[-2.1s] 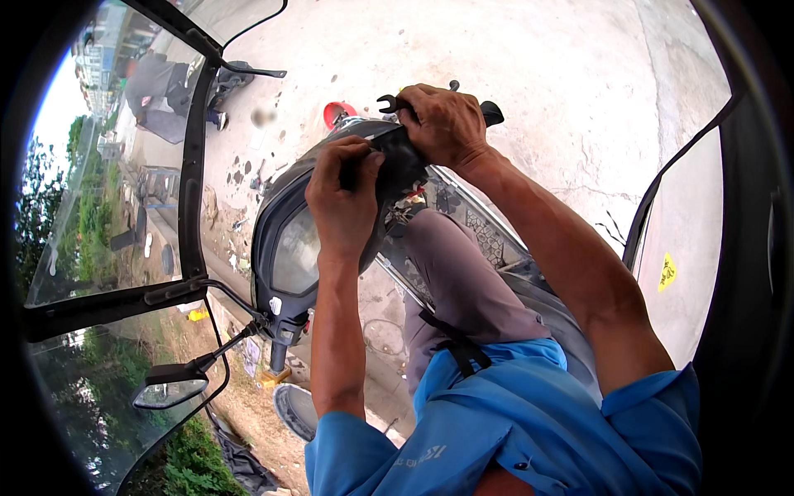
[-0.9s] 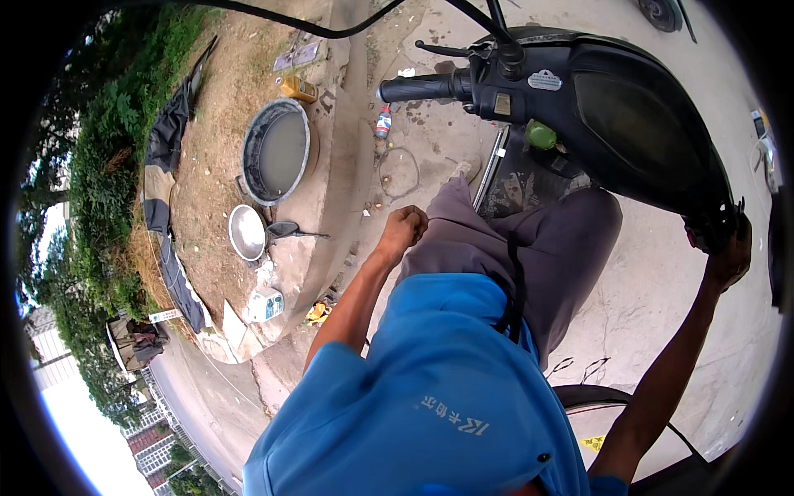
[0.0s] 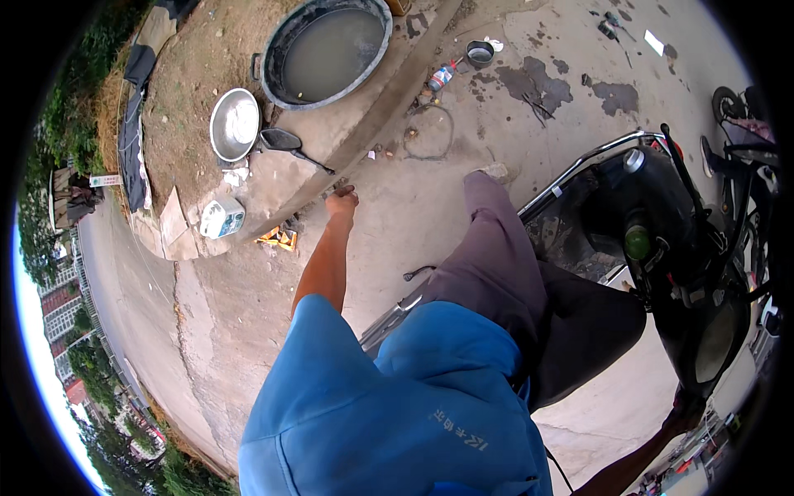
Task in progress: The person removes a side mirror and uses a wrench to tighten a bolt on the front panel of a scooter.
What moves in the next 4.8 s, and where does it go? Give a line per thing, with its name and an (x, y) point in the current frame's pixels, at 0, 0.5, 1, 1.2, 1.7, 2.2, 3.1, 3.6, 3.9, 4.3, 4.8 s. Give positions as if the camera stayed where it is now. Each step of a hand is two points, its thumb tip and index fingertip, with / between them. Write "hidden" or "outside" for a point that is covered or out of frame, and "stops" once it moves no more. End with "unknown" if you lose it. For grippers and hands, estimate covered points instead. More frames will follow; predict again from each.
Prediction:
black side mirror with stem: (282, 140) (282, 140) (280, 145) (276, 159) (290, 151) (530, 285) hidden hidden hidden (685, 491) (737, 377)
open-end metal wrench: hidden hidden hidden hidden hidden (670, 419) hidden hidden hidden hidden (701, 402)
left hand: (354, 193)/(352, 186) (328, 152)/(325, 150) (316, 169)/(298, 178) (313, 180)/(304, 185) (322, 196)/(328, 189) (432, 292)/(446, 268) (708, 412)/(708, 400) (712, 383)/(715, 376) (708, 383)/(712, 376) (707, 389)/(713, 387) (706, 344)/(712, 343)
right hand: (686, 399)/(700, 397) (705, 396)/(716, 403) (709, 392)/(721, 398) (708, 389)/(720, 394) (686, 398)/(704, 401) (672, 429)/(670, 410) (714, 434)/(703, 432) (718, 419)/(713, 413) (708, 420)/(711, 413) (701, 414)/(708, 414) (707, 404)/(713, 399)

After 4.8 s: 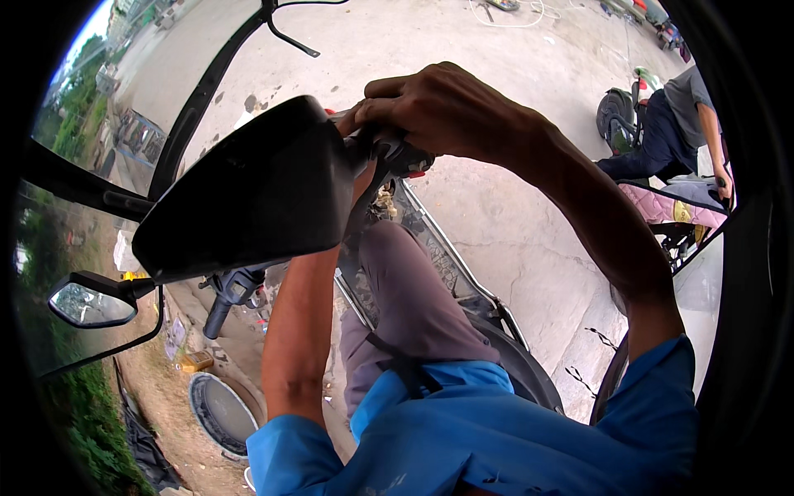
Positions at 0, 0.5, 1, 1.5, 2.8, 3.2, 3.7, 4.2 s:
black side mirror with stem: (248, 192) (207, 112) (268, 18) (362, 10) (561, 93) (218, 177) (208, 113) (234, 57)
open-end metal wrench: (382, 143) (356, 115) hidden hidden hidden (385, 139) (357, 115) hidden
left hand: (370, 131)/(368, 122) (381, 115)/(378, 112) (393, 104)/(391, 110) (395, 106)/(395, 110) (398, 118)/(410, 108) (378, 130)/(380, 118) (388, 121)/(380, 129) (395, 111)/(403, 115)
right hand: (385, 123)/(372, 120) (369, 111)/(363, 99) (340, 88)/(360, 85) (359, 63)/(375, 75) (393, 121)/(403, 109) (381, 119)/(369, 109) (355, 119)/(364, 98) (320, 95)/(331, 81)

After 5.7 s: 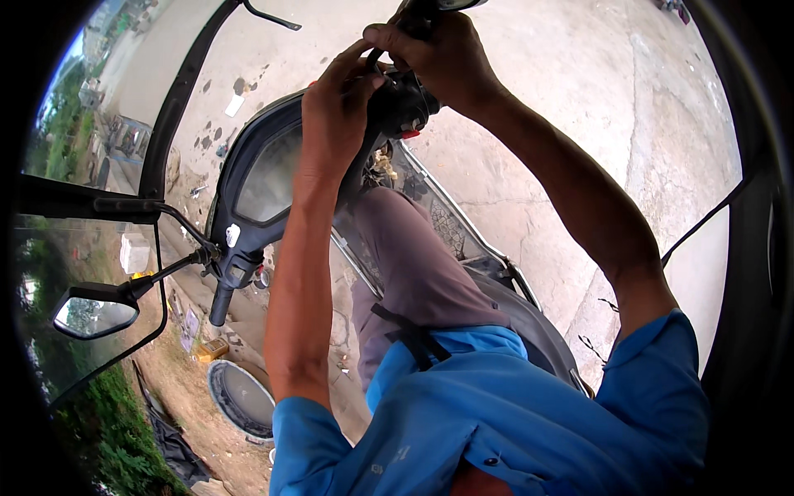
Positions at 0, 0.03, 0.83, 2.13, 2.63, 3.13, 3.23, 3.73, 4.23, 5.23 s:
black side mirror with stem: (444, 5) (450, 5) (203, 84) (191, 63) outside outside outside outside (434, 22) outside
open-end metal wrench: hidden hidden (403, 71) (388, 63) (426, 57) (416, 61) stops
left hand: (375, 77)/(373, 51) (376, 72)/(372, 45) (369, 68)/(379, 65) (303, 53)/(315, 45) (321, 25)/(339, 27) (363, 13)/(374, 8) (383, 15)/(396, 8) (394, 25)/(400, 22) (411, 62)/(397, 70) (324, 8)/(335, 29)
right hand: (370, 35)/(379, 45) (370, 37)/(380, 49) (377, 85)/(369, 70) (364, 85)/(356, 73) (425, 56)/(424, 54) (428, 66)/(424, 66) (429, 67)/(425, 67) (428, 69)/(424, 70) (422, 71)/(418, 66) (427, 73)/(425, 72)

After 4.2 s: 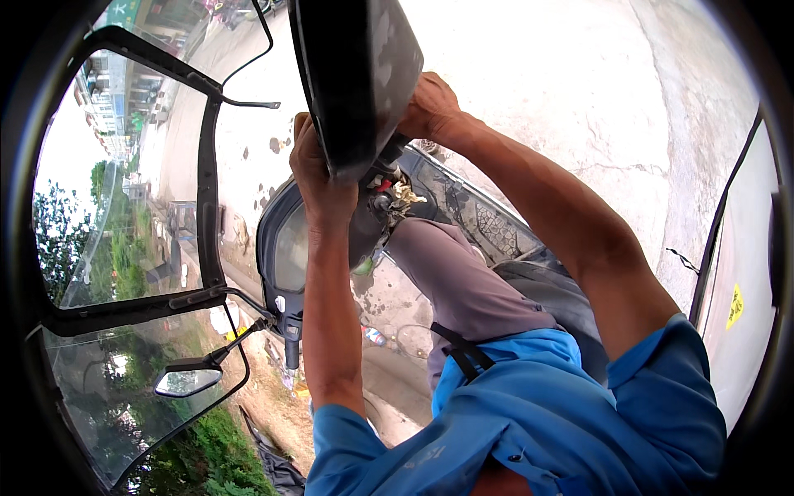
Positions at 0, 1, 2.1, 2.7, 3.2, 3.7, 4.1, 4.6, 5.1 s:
black side mirror with stem: (354, 74) (199, 110) (243, 59) (204, 195) (235, 266) (242, 304) (234, 312) (245, 307) (254, 303)
open-end metal wrench: (381, 102) (380, 104) (379, 104) (385, 102) (396, 94) (403, 88) stops
left hand: (351, 125)/(348, 134) (263, 112)/(285, 121) (320, 116)/(314, 152) (266, 178)/(286, 209) (269, 232)/(296, 235) (265, 257)/(302, 234) (259, 252)/(280, 249) (289, 228)/(297, 247) (316, 221)/(317, 245)
right hand: (388, 107)/(386, 103) (395, 105)/(395, 104) (391, 104)/(394, 104) (387, 99)/(395, 101) (392, 94)/(401, 95) (398, 93)/(404, 91) stops

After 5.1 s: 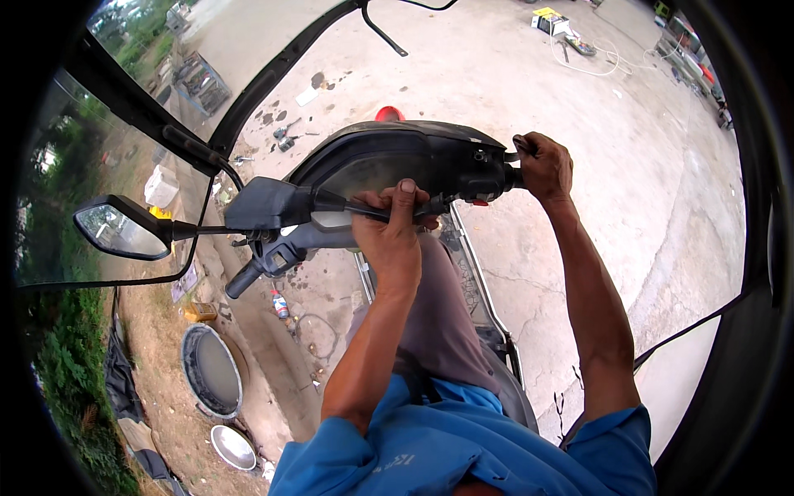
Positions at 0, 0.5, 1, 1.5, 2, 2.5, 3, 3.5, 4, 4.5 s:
black side mirror with stem: (267, 206) (263, 196) (234, 132) (323, 96) (274, 133) (260, 163) (310, 137) (311, 124) (298, 245) (255, 373)
open-end metal wrench: (524, 145) (524, 147) (526, 151) (526, 152) (534, 160) (540, 166) (551, 161) (552, 153) hidden hidden
left hand: (407, 182)/(382, 202) (410, 187)/(388, 207) (371, 171)/(352, 185) (379, 206)/(368, 198) (332, 230)/(324, 223) (313, 254)/(301, 237) (325, 241)/(311, 225) (349, 222)/(343, 210) (369, 322)/(357, 304) (316, 404)/(317, 407)
right hand: (519, 143)/(521, 146) (518, 146)/(521, 147) (520, 151)/(523, 149) (520, 151)/(524, 152) (526, 156)/(530, 158) (527, 159)/(531, 159) (535, 156)/(539, 159) (539, 147)/(544, 153) (554, 138)/(553, 138) (560, 133)/(559, 120)

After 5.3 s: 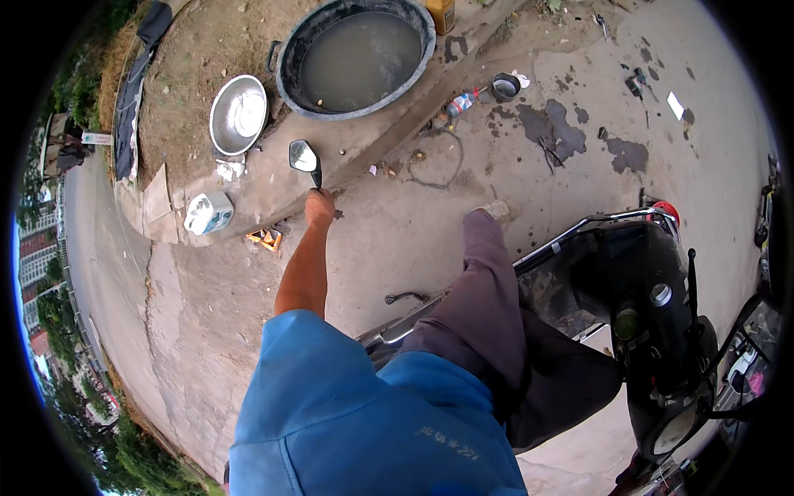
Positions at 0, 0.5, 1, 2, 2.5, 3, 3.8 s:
black side mirror with stem: (304, 156) (290, 122) (298, 121) (298, 121) hidden hidden hidden
open-end metal wrench: hidden hidden hidden (646, 448) (653, 436) (657, 431) (656, 430)
small metal bolt: (342, 151) (342, 151) (346, 161) (608, 453) (662, 472) hidden hidden
left hand: (324, 187)/(320, 195) (327, 167)/(317, 154) (351, 161)/(346, 159) (580, 418)/(598, 424) (663, 449)/(668, 453) (662, 443)/(663, 449) (659, 439)/(663, 444)
right hand: (649, 443)/(663, 445) (654, 451)/(666, 455) (639, 473)/(649, 478) (640, 442)/(641, 446) (655, 435)/(648, 432) stops

